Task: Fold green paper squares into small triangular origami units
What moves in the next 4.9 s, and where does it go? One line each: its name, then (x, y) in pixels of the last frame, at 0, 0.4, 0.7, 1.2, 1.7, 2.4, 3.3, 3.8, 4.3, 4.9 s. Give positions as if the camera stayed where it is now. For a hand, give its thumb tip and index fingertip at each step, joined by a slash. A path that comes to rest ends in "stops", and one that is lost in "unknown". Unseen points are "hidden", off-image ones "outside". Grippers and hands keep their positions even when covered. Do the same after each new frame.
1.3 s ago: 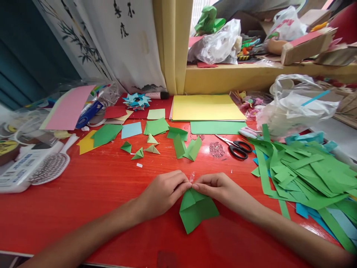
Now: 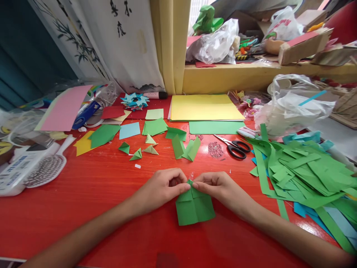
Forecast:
green paper square folded into a triangular unit: (195, 205) (193, 213) (191, 210) (193, 169) (194, 181) (195, 186) (194, 190) (193, 188) (193, 177) (193, 162)
left hand: (190, 185)/(186, 190) (190, 187)/(187, 193) (186, 184)/(182, 189) (178, 167)/(175, 171) (188, 180)/(182, 185) (185, 177)/(181, 191) (184, 175)/(181, 188) (182, 171)/(181, 184) (178, 165)/(176, 177) (185, 175)/(182, 179)
right hand: (193, 183)/(193, 193) (191, 191)/(191, 200) (193, 190)/(197, 199) (195, 177)/(193, 170) (196, 178)/(191, 168) (201, 175)/(194, 162) (202, 178)/(192, 178) (202, 178)/(193, 183) (205, 168)/(195, 160) (197, 170)/(197, 182)

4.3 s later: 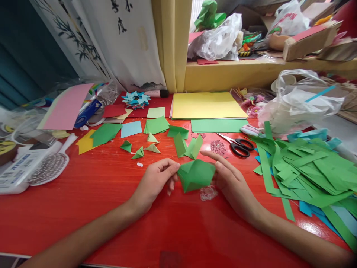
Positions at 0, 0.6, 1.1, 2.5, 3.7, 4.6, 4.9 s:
green paper square folded into a triangular unit: (196, 175) (195, 160) (194, 164) (193, 178) (198, 186) (193, 192) (195, 194)
left hand: (181, 164)/(178, 176) (187, 174)/(184, 177) (189, 172)/(189, 178) (189, 173)/(187, 186) (186, 175)/(191, 175) (190, 176)/(188, 178) (191, 180)/(186, 183)
right hand: (208, 167)/(197, 159) (200, 169)/(199, 181) (198, 173)/(197, 184) (194, 182)/(188, 187) (202, 170)/(195, 169) (197, 176)/(191, 181) (195, 177)/(192, 185)

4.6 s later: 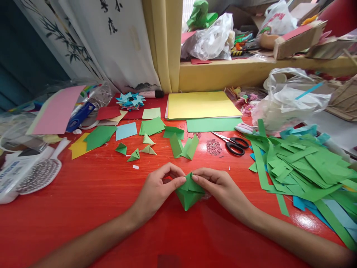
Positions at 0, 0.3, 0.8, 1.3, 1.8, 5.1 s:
green paper square folded into a triangular unit: (189, 192) (191, 194) (189, 200) (193, 186) (191, 180) (197, 166)
left hand: (186, 176)/(185, 179) (187, 180)/(182, 183) (190, 179)/(186, 184) (189, 183)/(188, 184) (186, 180)/(186, 179) (198, 221)/(193, 189)
right hand: (193, 176)/(188, 181) (191, 177)/(189, 185) (188, 187)/(192, 196) (192, 175)/(192, 183) (194, 171)/(191, 179) (198, 172)/(204, 172)

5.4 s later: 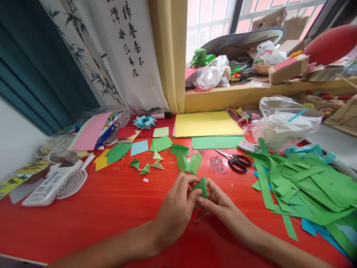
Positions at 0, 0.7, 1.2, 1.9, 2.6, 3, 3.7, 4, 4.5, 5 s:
green paper square folded into a triangular unit: (201, 187) (197, 192) (196, 188) (197, 183) (200, 178) (200, 177) (199, 180) (199, 181) (199, 181) (197, 184)
left hand: (197, 188)/(200, 183) (201, 186)/(195, 193) (198, 184)/(195, 195) (198, 185)/(194, 194) (195, 180)/(195, 176) (194, 179)/(196, 176) (195, 182)/(199, 182) (198, 182)/(198, 182) (196, 181)/(195, 179) (198, 185)/(197, 176)
right hand: (197, 197)/(197, 193) (204, 182)/(203, 191) (201, 186)/(203, 194) (202, 184)/(206, 191) (206, 177)/(209, 177) (206, 177)/(208, 177) (204, 180)/(203, 180) (204, 182)/(203, 182) (203, 181)/(203, 177) (202, 183)/(201, 189)

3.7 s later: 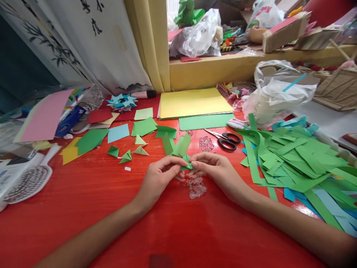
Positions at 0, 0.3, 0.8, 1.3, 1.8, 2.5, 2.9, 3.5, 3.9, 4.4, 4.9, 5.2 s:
green paper square folded into a triangular unit: (187, 163) (187, 164) (187, 164) (185, 168) (186, 169) (199, 159) (200, 159) (187, 170) (191, 172) (177, 165) (178, 166) (184, 169)
left hand: (182, 165)/(187, 165) (186, 165)/(185, 165) (183, 165)/(182, 162) (185, 168)/(184, 158) (188, 168)/(185, 167) (162, 144)/(183, 141) (161, 144)/(181, 138) (190, 174)/(195, 158) (192, 179)/(199, 157) (183, 167)/(186, 161) (185, 168)/(186, 168) (183, 167)/(187, 170)
right hand: (193, 162)/(191, 163) (192, 165)/(191, 165) (191, 164)/(191, 159) (190, 166)/(189, 172) (189, 167)/(194, 176) (199, 156)/(206, 164) (199, 157)/(209, 165) (191, 167)/(192, 174) (191, 168)/(192, 177) (191, 166)/(188, 165) (188, 174)/(180, 170) (188, 173)/(192, 185)

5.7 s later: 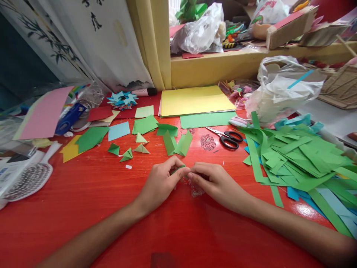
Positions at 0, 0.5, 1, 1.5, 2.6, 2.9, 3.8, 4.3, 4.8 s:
green paper square folded into a triangular unit: (180, 168) (182, 174) (184, 180) hidden (187, 167) (151, 136) (125, 145) stops
left hand: (189, 167)/(184, 175) (188, 172)/(184, 184) (188, 171)/(186, 180) (187, 177)/(187, 185) (179, 167)/(184, 161) (141, 139)/(146, 137) (109, 133)/(120, 131) (110, 135)/(124, 134) (168, 124)/(168, 120)
right hand: (190, 174)/(193, 186) (188, 179)/(192, 191) (186, 178)/(192, 191) (186, 180)/(196, 196) (192, 170)/(197, 185) (195, 156)/(188, 162) (194, 159)/(189, 167) (193, 160)/(191, 169) (192, 161)/(191, 172)

